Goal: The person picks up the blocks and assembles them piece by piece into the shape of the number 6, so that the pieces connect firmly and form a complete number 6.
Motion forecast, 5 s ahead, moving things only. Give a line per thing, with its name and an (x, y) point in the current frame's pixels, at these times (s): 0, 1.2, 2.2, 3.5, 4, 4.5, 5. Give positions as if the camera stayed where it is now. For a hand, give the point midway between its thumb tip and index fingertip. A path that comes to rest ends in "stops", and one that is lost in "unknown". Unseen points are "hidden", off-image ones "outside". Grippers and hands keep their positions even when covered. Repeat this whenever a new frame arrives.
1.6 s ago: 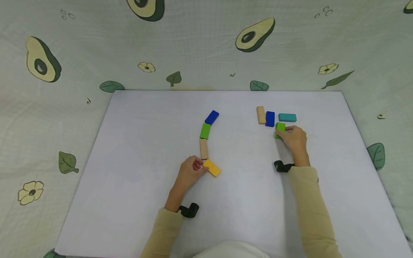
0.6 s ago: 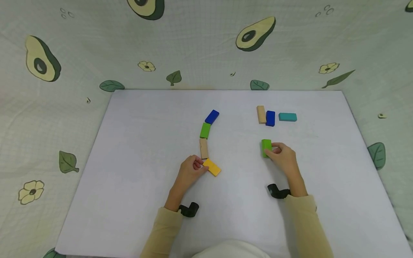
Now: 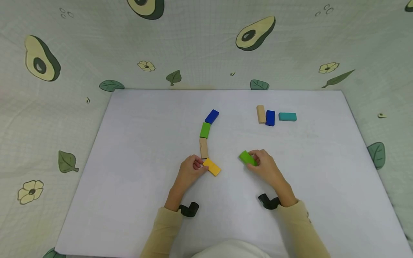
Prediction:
green rectangular block: (248, 160) (235, 169) stops
left hand: (206, 168) (206, 167) (208, 167) (208, 167) (207, 166) (204, 163) (198, 152)
right hand: (251, 161) (238, 171) (235, 172) (237, 169) (246, 152) (272, 127) (277, 117)

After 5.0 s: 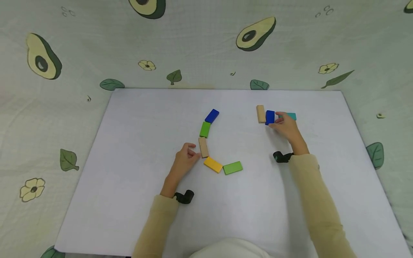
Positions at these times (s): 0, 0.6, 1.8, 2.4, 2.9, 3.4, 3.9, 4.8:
dark blue rectangular block: (270, 118) (270, 118) (272, 120) (269, 130) (260, 138) (254, 143) (249, 147) (244, 152)
right hand: (277, 117) (274, 117) (278, 119) (275, 130) (265, 139) (258, 144) (253, 149) (249, 152)

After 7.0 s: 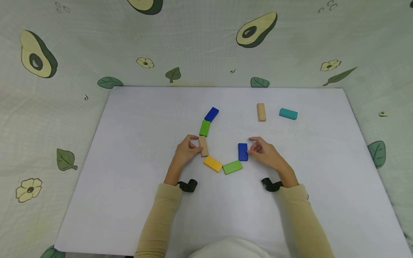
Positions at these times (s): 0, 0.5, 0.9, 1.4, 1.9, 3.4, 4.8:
plain wooden block: (261, 112) (261, 112) (261, 112) (261, 112) (262, 113) (251, 119) (231, 136)
right hand: (251, 146) (268, 133) (281, 124) (282, 118) (269, 119) (262, 123) (242, 139)

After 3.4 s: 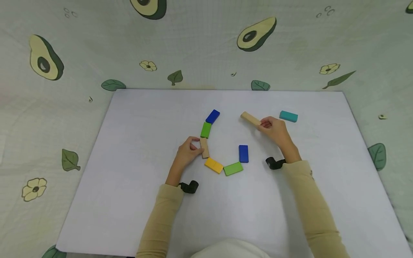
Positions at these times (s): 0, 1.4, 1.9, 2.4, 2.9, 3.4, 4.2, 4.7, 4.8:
plain wooden block: (252, 120) (232, 138) (224, 137) (218, 136) stops
right hand: (262, 125) (242, 140) (234, 135) (227, 132) (226, 132) (226, 133) (226, 133) (227, 131) (231, 128)

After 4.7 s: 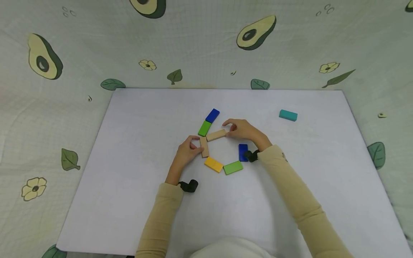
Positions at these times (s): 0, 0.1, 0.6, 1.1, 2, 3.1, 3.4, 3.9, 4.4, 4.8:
teal rectangular block: (288, 115) (288, 115) (288, 115) (288, 115) (288, 115) (269, 123) (259, 128) (241, 135) (234, 136) (234, 138)
right hand: (227, 130) (230, 127) (272, 110) (294, 111) (297, 116) (277, 126) (265, 132) (247, 139) (240, 140) (239, 142)

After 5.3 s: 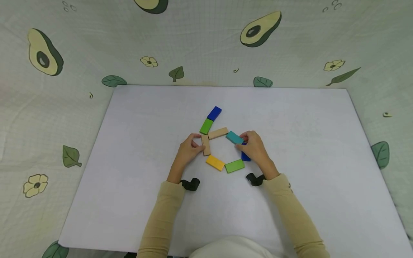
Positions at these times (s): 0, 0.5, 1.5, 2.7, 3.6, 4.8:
left hand: (203, 142) (203, 142) (203, 142) (201, 150) (220, 167) (217, 168)
right hand: (241, 142) (243, 140) (249, 151) (247, 154) (237, 169) (237, 168)

